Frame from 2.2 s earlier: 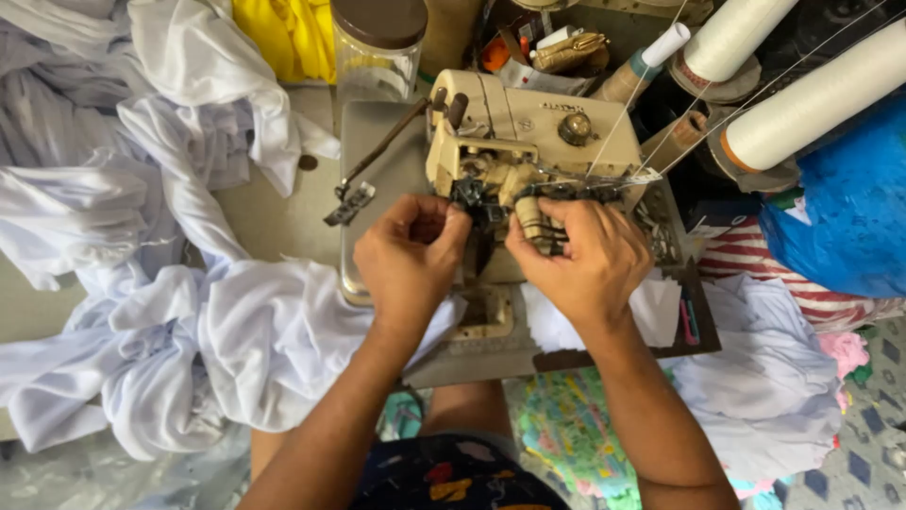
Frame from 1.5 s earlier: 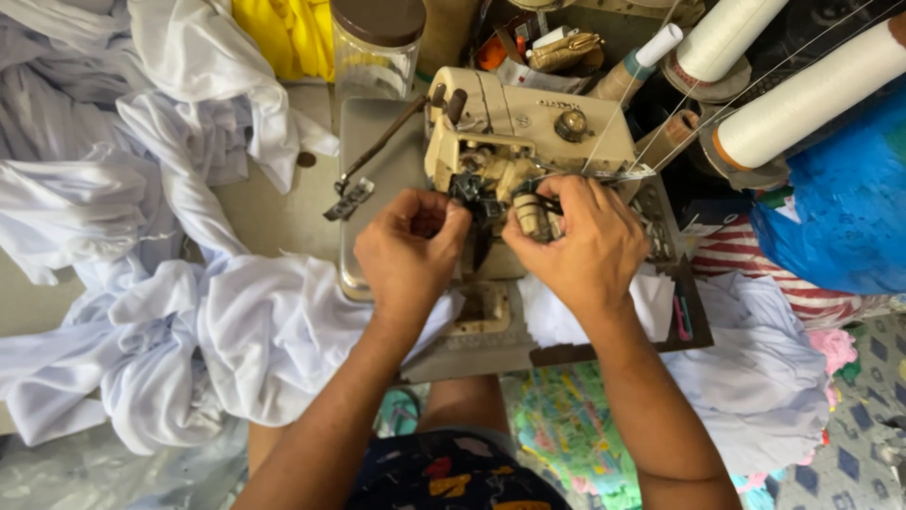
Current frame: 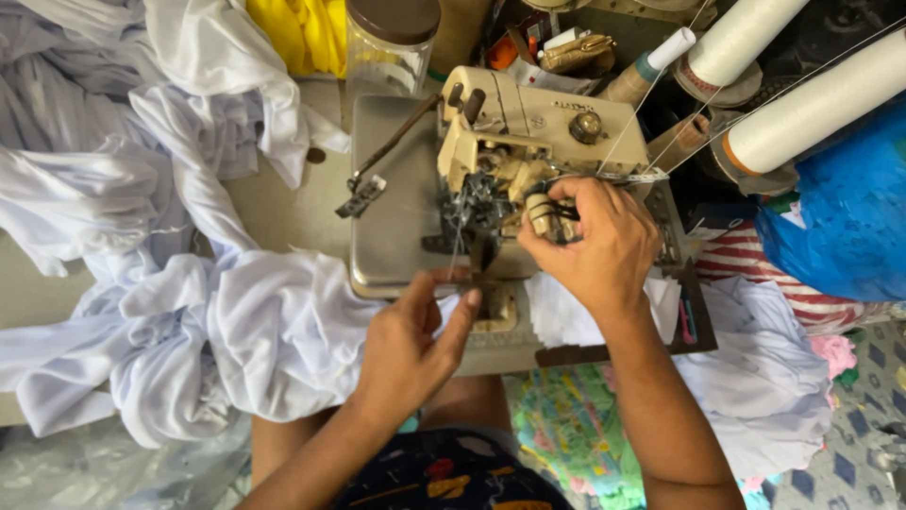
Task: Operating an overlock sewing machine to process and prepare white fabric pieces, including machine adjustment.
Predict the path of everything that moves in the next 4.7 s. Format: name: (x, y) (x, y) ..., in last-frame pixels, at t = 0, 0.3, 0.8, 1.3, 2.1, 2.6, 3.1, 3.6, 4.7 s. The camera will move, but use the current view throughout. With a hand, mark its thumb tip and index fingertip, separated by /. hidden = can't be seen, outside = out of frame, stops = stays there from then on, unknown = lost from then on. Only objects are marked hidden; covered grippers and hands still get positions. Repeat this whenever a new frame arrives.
dark metal tweezers: (553, 213) (561, 224) (564, 221) (565, 222) (568, 228) (564, 234) (567, 256) (570, 255) (544, 267)
white sewing thread strand: (454, 255) (461, 238) hidden hidden hidden hidden hidden hidden hidden
left hand: (475, 303)/(466, 280) (462, 268)/(442, 310) (465, 227)/(460, 241) (457, 213)/(458, 203) (445, 227)/(455, 203) (449, 234)/(463, 212) (449, 238)/(464, 218) (491, 239)/(520, 195) (492, 249)/(524, 204)
right hand: (528, 215)/(557, 201) (525, 217)/(554, 195) (523, 218)/(551, 193) (523, 217)/(552, 191) (528, 213)/(556, 199) (530, 206)/(554, 209) (528, 222)/(557, 221) (527, 220)/(557, 214) (548, 223)/(536, 214)

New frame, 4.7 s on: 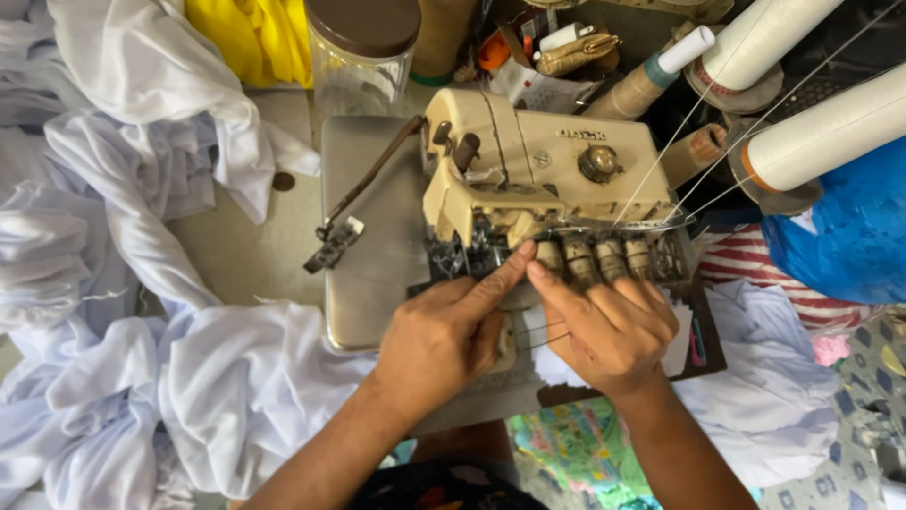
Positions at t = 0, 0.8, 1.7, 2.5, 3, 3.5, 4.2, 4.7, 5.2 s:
dark metal tweezers: (551, 333) (575, 322) (570, 333) (603, 348) (591, 408) (588, 398) (832, 433) hidden hidden
left hand: (488, 306)/(526, 260) (491, 314)/(522, 254) (495, 312)/(524, 255) (485, 323)/(488, 265) (428, 304)/(453, 259) (412, 304)/(446, 263) (450, 298)/(420, 310) (495, 365)/(476, 359) (440, 288)/(431, 278)
right hand: (554, 280)/(539, 270) (534, 292)/(557, 252) (537, 276)/(560, 271) (539, 318)/(573, 289) (544, 370)/(559, 351) (539, 362)/(552, 347) (784, 398)/(782, 397) outside outside

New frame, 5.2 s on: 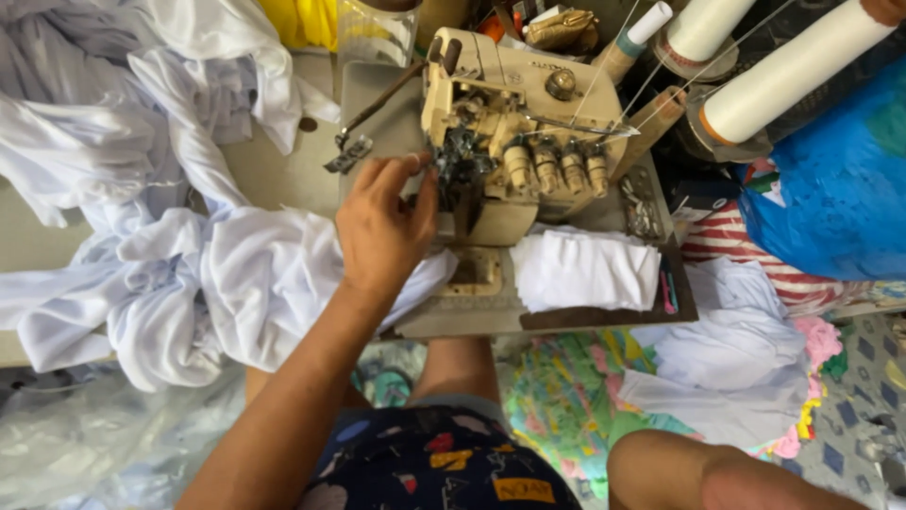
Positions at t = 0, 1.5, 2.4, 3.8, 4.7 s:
dark metal tweezers: hidden (531, 201) hidden (459, 329) (470, 305)
white sewing thread strand: hidden hidden (446, 238) (443, 252) (458, 224)
left hand: (433, 174)/(425, 162) (430, 173)/(418, 193) (449, 345)/(430, 351) (406, 371)/(406, 373) (433, 283)/(422, 303)
right hand: (790, 500)/outside (500, 154)/(529, 169) (491, 186)/(529, 159) (430, 334)/(424, 319) (438, 260)/(471, 308)

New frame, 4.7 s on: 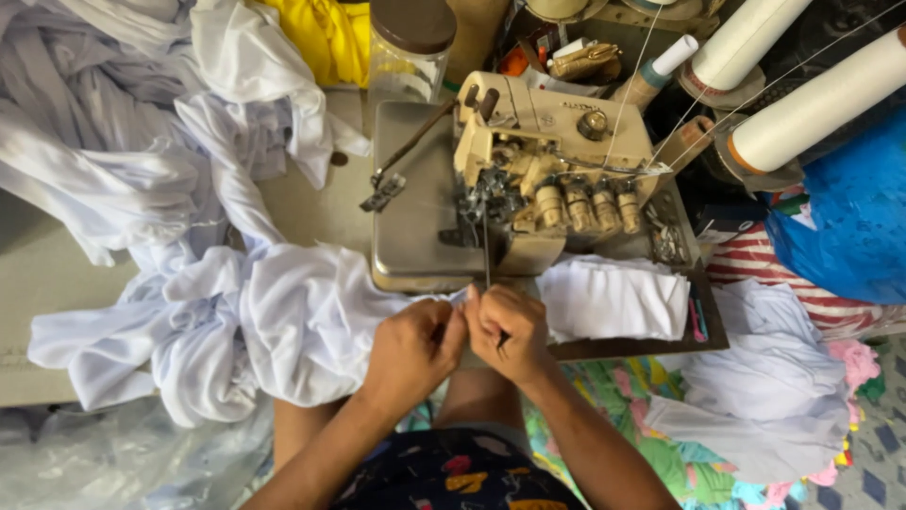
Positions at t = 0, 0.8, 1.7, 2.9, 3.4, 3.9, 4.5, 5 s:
dark metal tweezers: (500, 336) (485, 337) (473, 418) hidden hidden hidden (502, 308) (478, 424)
white sewing thread strand: (486, 255) (478, 249) (474, 265) hidden hidden hidden hidden (431, 277)
left hand: (461, 313)/(450, 332) (459, 330)/(453, 307) (454, 347)/(464, 342) unknown
right hand: (467, 291)/(500, 339) (469, 293)/(484, 323) (447, 390)/(466, 406) unknown

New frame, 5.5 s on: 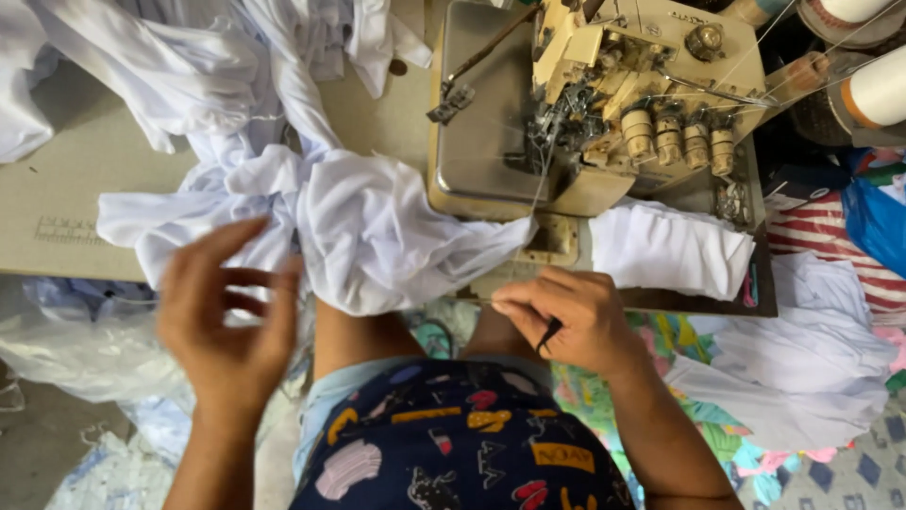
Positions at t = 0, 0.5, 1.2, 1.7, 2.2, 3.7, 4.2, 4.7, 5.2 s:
dark metal tweezers: (549, 333) (581, 306) (598, 263) (708, 279) (554, 262) (547, 313) (588, 261) (600, 255) (630, 261)
white sewing thread strand: (538, 198) (537, 191) (515, 183) (518, 178) (534, 185) (539, 187) (524, 179) (523, 168) (525, 171)
left hand: (302, 266)/(278, 241) (534, 298)/(551, 257) (519, 247)/(521, 245) (509, 274)/(504, 266) (519, 328)/(527, 314) (462, 294)/(492, 229) (529, 261)/(537, 240) (529, 239)/(532, 237) (524, 239)/(520, 234)
right hand: (497, 303)/(494, 298) (520, 283)/(521, 276) (544, 257)/(532, 222) (671, 229)/(679, 256) (500, 250)/(494, 250) (504, 287)/(501, 281) (530, 257)/(533, 257) (535, 268)/(541, 231) (579, 244)/(613, 209)

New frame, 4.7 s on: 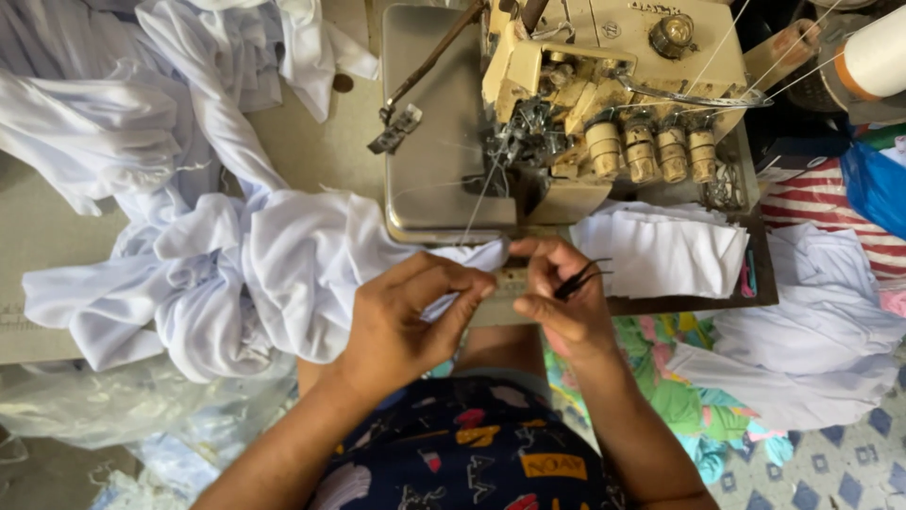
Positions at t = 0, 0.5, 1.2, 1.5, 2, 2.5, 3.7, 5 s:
dark metal tweezers: (578, 280) (609, 289) (553, 291) (562, 280) (535, 274) (492, 259) hidden hidden
white sewing thread strand: (476, 210) (480, 209) (483, 210) (485, 209) (477, 204) (477, 198) (512, 143) (517, 136)
left hand: (490, 288)/(493, 287) (486, 285)/(481, 280) (495, 289)/(485, 278) (497, 291)/(489, 275) (470, 251)/(468, 245) (468, 248)/(464, 236) (498, 156)/(484, 137) (503, 157)/(500, 141)
right hand: (509, 300)/(512, 257) (552, 272)/(586, 231) (485, 284)/(489, 272) (488, 277)/(501, 275) (548, 265)/(526, 224) (494, 278)/(504, 256) (564, 164)/(562, 184) (545, 148)/(541, 157)

